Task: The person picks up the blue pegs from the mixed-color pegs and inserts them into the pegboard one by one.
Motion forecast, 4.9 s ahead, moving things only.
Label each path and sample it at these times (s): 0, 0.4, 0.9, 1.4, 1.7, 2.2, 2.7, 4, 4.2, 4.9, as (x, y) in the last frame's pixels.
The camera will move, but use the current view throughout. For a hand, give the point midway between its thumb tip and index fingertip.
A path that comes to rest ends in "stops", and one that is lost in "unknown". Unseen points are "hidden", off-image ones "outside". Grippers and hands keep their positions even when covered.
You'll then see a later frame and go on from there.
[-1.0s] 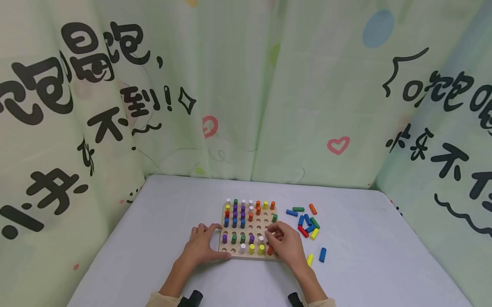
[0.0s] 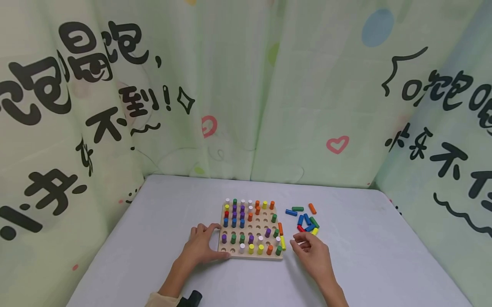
blue peg: (322, 253) (322, 252) (322, 250) (322, 252) (322, 252) (321, 249) (316, 241) (287, 228) (281, 226) (266, 224)
right hand: (297, 238) (311, 241) (325, 250) (325, 254) (326, 254) (328, 253) (323, 244) (294, 231) (290, 230) (275, 226)

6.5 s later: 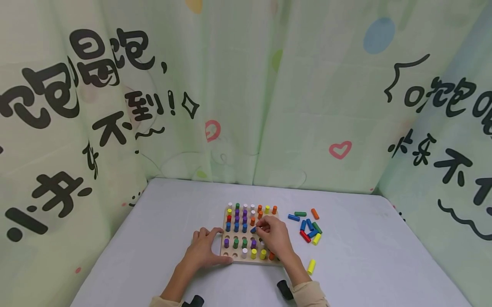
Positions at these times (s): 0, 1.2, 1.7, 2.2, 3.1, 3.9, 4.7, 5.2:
right hand: (263, 226) (276, 224) (292, 225) (307, 231) (318, 232) stops

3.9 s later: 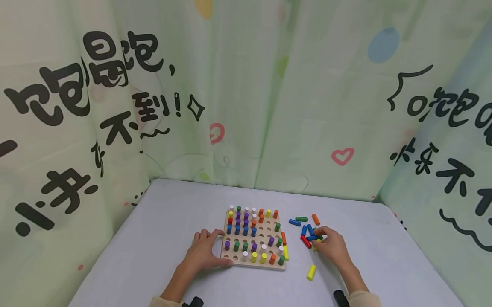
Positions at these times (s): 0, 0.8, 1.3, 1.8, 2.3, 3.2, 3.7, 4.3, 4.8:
blue peg: (312, 238) (308, 238) (311, 236) (306, 233) (296, 231) (279, 229) (274, 229) (267, 231) (263, 233)
right hand: (318, 236) (315, 238) (317, 237) (313, 234) (303, 232) (286, 230) (282, 230) (275, 229) (270, 228)

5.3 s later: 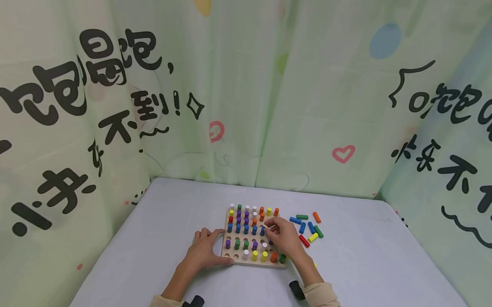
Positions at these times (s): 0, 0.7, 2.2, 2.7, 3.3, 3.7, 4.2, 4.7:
right hand: (271, 226) (281, 225) (308, 232) (307, 230) (309, 230) (312, 231) (311, 231) (307, 230)

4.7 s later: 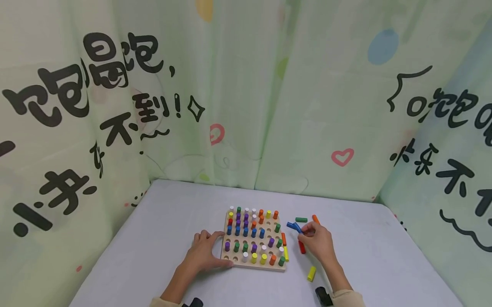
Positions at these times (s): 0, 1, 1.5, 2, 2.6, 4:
blue peg: (298, 228) (280, 232) (273, 234) stops
right hand: (306, 232) (290, 232) (282, 230) (279, 229) (280, 228) (299, 228)

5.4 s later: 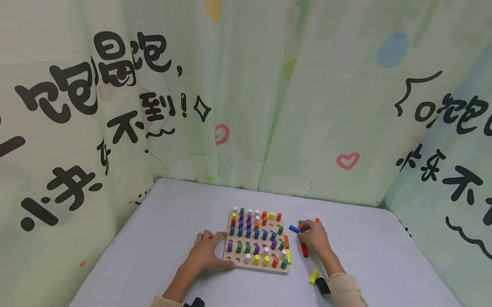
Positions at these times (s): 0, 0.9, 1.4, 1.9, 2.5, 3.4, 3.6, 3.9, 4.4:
blue peg: (294, 229) (296, 229) (294, 233) (289, 235) (283, 238) stops
right hand: (305, 230) (305, 232) (304, 235) (299, 234) (291, 234) (296, 237) (300, 237) (306, 237) (317, 236)

